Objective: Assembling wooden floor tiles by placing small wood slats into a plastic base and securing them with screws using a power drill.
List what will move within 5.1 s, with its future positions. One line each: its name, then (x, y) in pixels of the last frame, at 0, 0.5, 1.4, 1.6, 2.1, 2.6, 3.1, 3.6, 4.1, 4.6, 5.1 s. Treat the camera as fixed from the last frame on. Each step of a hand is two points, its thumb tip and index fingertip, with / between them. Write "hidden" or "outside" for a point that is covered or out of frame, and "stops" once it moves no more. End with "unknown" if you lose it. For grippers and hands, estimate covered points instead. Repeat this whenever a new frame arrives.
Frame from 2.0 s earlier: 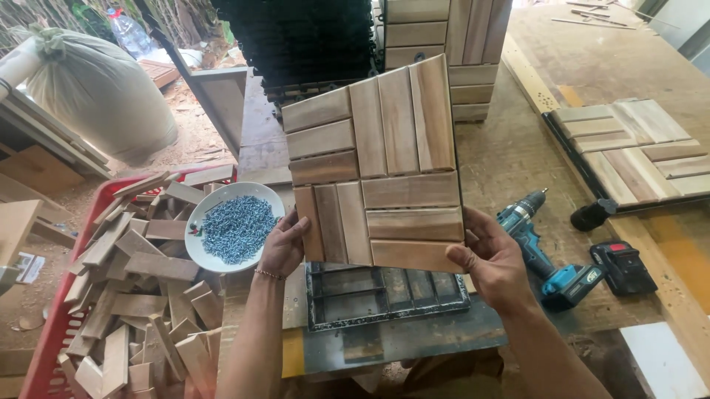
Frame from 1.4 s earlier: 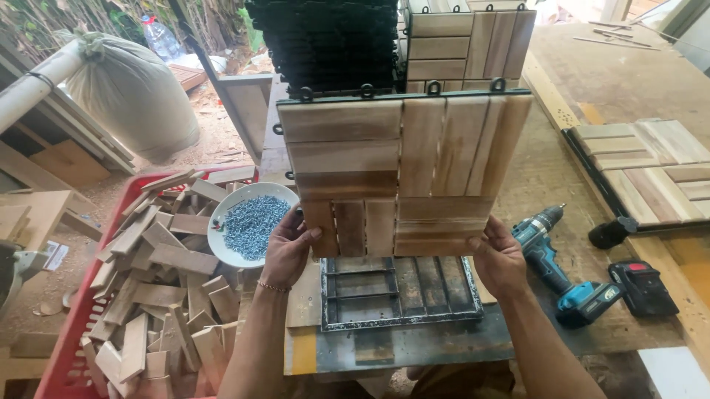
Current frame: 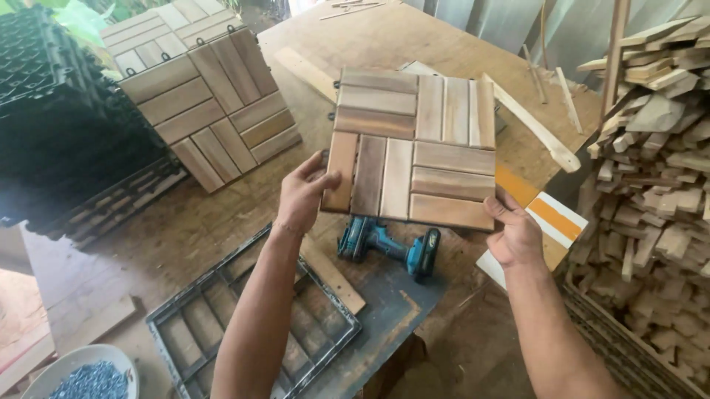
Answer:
assembled wooden floor tile: (413, 146) (434, 98) (421, 101) (419, 103) (419, 103) hidden hidden hidden hidden hidden hidden
black grid frame: (253, 327) (253, 327) (253, 327) (253, 327) (253, 327) (250, 326) (237, 284) (253, 278) stops
left hand: (342, 178)/(323, 155) (371, 103)/(360, 76) (411, 146)/(385, 136) (398, 171)/(390, 160) (209, 397)/(201, 379) outside (228, 389)/(222, 387) outside outside outside outside
right hand: (489, 201)/(492, 181) (479, 142)/(488, 141) (429, 162)/(437, 160) (453, 170)/(460, 156) (374, 270)/(371, 233) (317, 379)/(289, 351) (285, 342)/(271, 323) (299, 342)/(281, 323) (285, 326)/(279, 305) outside outside

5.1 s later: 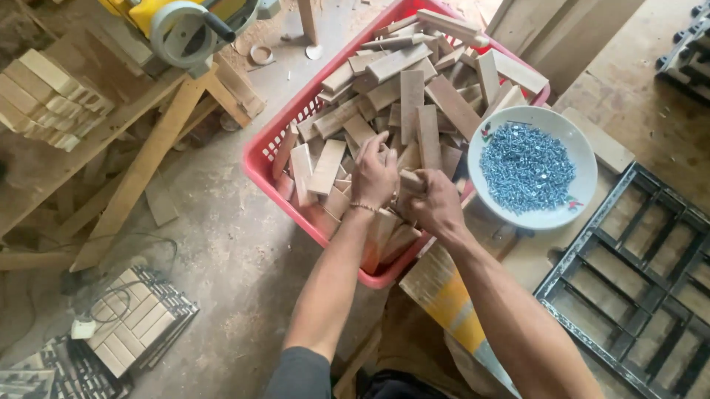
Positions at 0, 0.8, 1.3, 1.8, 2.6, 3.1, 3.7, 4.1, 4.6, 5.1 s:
bunch of wood slats: (412, 181) (415, 146) (434, 151) (414, 189) (495, 281) (559, 319) (625, 305) (622, 306) (625, 308) (615, 301)
left hand: (395, 158)/(389, 137) (385, 120)/(379, 108) (396, 122)/(379, 111) (417, 145)/(417, 126) (500, 271)/(478, 249) (579, 337)/(564, 303) (647, 332)/(618, 293) (643, 335)/(613, 295) (654, 341)/(613, 294) (658, 315)/(611, 289)
right hand: (410, 202)/(409, 181) (389, 161)/(442, 131) (414, 170)/(452, 142) (407, 186)/(423, 169) (514, 317)/(535, 262) outside/(701, 360) (632, 330)/(660, 324) (649, 334)/(666, 327) outside (653, 369)/(674, 354)

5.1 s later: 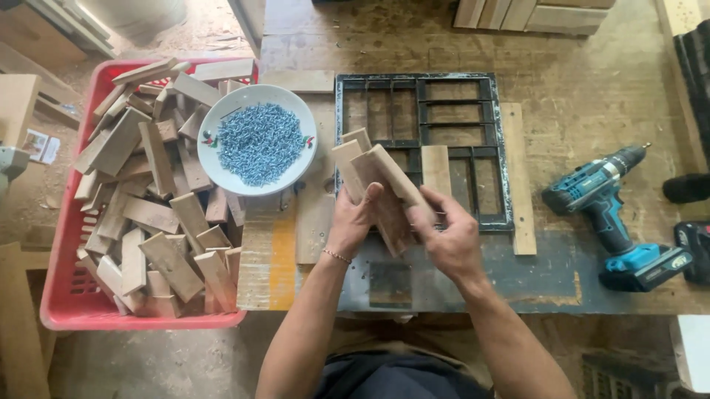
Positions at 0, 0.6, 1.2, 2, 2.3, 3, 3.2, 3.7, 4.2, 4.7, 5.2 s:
bunch of wood slats: (366, 186) (373, 169) (370, 170) (390, 175) (385, 179) (371, 174) (360, 175) (364, 167) (379, 159) (394, 167) hidden
streaked pale wood slat: (402, 183) (467, 178) stops
dark brown wood slat: hidden hidden hidden (456, 193) (490, 179) stops
pinkish wood slat: hidden hidden hidden (436, 217) (436, 217) (433, 200) (449, 177) (451, 125) (458, 130) stops
dark brown wood slat: hidden hidden hidden hidden hidden hidden hidden hidden hidden (407, 166) (453, 104)
left hand: (381, 177)/(370, 177) (396, 193)/(358, 181) (388, 189)/(353, 176) (406, 188)/(377, 179) (399, 188)/(377, 179) (378, 188)/(361, 179) (372, 191)/(354, 179) (382, 196)/(352, 164) (376, 198)/(360, 170) (408, 188)/(392, 165) (386, 195)/(368, 162)
right hand: (411, 214)/(425, 189) (452, 201)/(467, 184) (436, 156)/(462, 112) (451, 215)/(471, 194) (476, 203)/(495, 184) (419, 225)/(445, 192) (462, 186)/(463, 170) (456, 138)/(453, 119) (422, 159)/(439, 126) (414, 204)/(420, 157) (477, 118)/(460, 105)

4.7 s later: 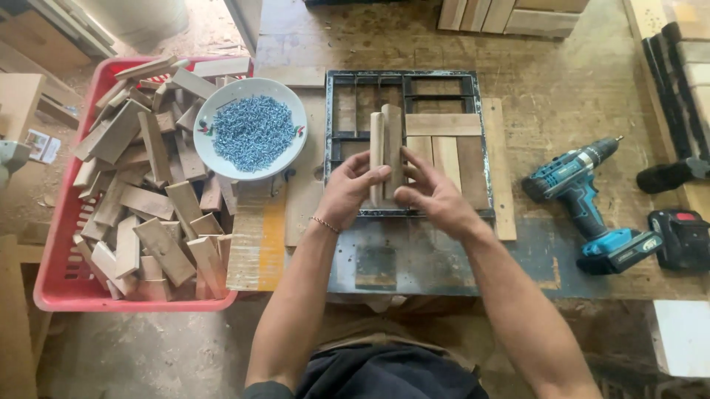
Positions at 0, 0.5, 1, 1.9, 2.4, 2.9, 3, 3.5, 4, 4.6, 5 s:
dark brown wood slat: (393, 150) (440, 96) (442, 98) (435, 108) (437, 101) stops
tan wood slat: hidden (369, 154) (371, 148) (378, 157) (374, 155) (443, 115) (447, 90) (431, 84) (439, 80) stops
left hand: (392, 168)/(379, 149) (373, 178)/(356, 147) (377, 172)/(358, 143) (381, 176)/(363, 143) (381, 177)/(363, 146) (422, 132)/(423, 111) (421, 101)/(423, 96) (413, 96)/(404, 78) (422, 126)/(406, 96) (439, 154)/(414, 119) (442, 160)/(414, 122)
right hand: (398, 182)/(405, 141) (461, 108)/(446, 96) (402, 126)/(420, 97) (449, 106)/(457, 97) (405, 121)/(430, 95) (453, 119)/(459, 95) (466, 99)/(468, 78) (453, 82)/(458, 69) (426, 115)/(449, 89) (457, 124)/(473, 108) (453, 144)/(470, 122)

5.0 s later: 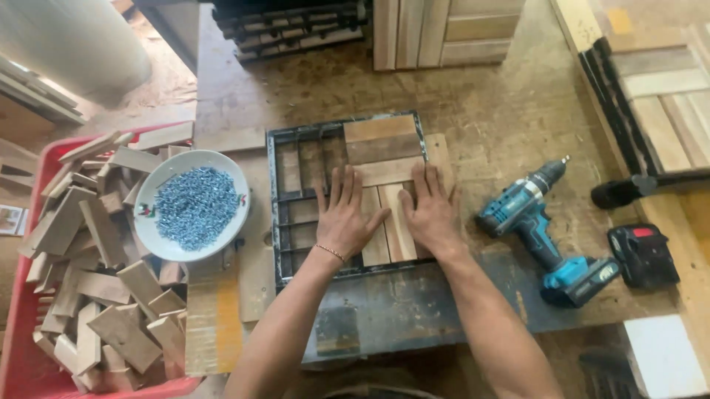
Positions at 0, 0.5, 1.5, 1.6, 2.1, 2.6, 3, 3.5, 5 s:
pale wood slat: hidden hidden (84, 345) (84, 345) (45, 336) (74, 338) (67, 365) outside (194, 306)
light wood slat: hidden hidden hidden hidden hidden hidden (119, 330) (40, 357) (22, 394)
left hand: (390, 214)/(359, 177) (394, 217)/(360, 182) (160, 345)/(150, 333) (158, 335)/(152, 329) (69, 356)/(60, 351) (98, 345)/(78, 360) (135, 348)/(86, 359) (2, 393)/outside (121, 350)/(108, 341)
right hand: (400, 195)/(415, 168) (398, 207)/(413, 180) (231, 335)/(215, 297) (215, 340)/(195, 307) (224, 337)/(204, 311) (227, 337)/(205, 313) (227, 337)/(206, 315) (214, 340)/(189, 316) (192, 320)/(204, 287)

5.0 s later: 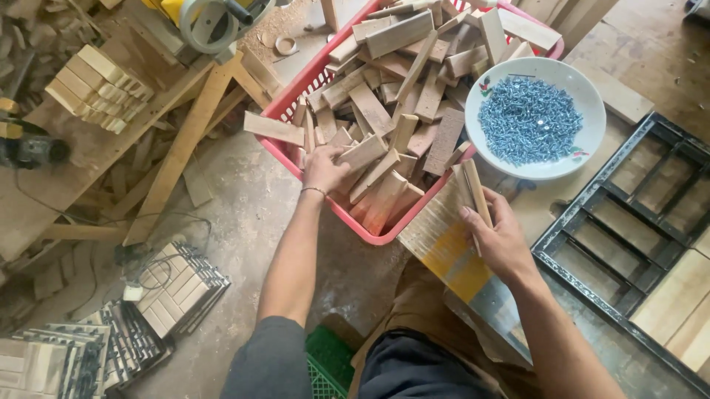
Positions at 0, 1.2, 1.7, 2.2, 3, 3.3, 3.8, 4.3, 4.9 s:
reddish wood slat: (477, 194) (559, 228) (694, 296) outside (582, 265) (593, 262) (627, 286) stops
pale wood slat: (465, 199) (553, 247) (709, 287) outside outside stops
bunch of wood slats: (333, 146) (351, 95) (493, 160) (541, 221) (519, 225) (522, 218) (580, 228) (561, 227) (576, 230)
pale wood slat: hidden hidden hidden hidden hidden hidden (590, 253) (613, 247) (613, 240)
left hand: (347, 165)/(341, 150) (353, 114)/(345, 85) (523, 183)/(505, 144) (548, 239)/(548, 193) (527, 250)/(503, 192) (522, 249)/(495, 191) (608, 250)/(597, 206) (591, 246)/(575, 209) (589, 267)/(574, 214)
right hand: (464, 211)/(476, 191) (547, 240)/(530, 225) (645, 308)/outside (691, 346)/outside (574, 281)/(593, 249) (572, 278)/(589, 244) (547, 299)/(585, 262) (629, 283)/(634, 265) (626, 274)/(617, 258)

